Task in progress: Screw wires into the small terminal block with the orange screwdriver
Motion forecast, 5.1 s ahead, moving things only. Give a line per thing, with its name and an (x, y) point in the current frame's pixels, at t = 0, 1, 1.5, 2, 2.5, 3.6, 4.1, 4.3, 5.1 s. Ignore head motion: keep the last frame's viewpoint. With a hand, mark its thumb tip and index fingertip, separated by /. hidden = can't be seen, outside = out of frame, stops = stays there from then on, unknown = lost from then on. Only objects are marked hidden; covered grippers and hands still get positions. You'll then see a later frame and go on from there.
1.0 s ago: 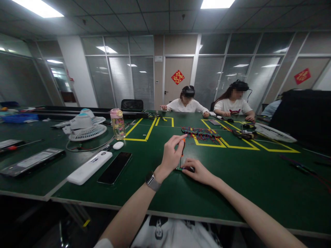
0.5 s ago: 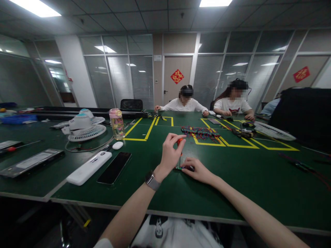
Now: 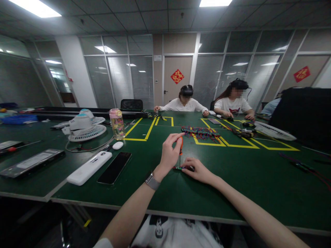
left hand: (181, 138)/(186, 134) (185, 141)/(188, 135) stops

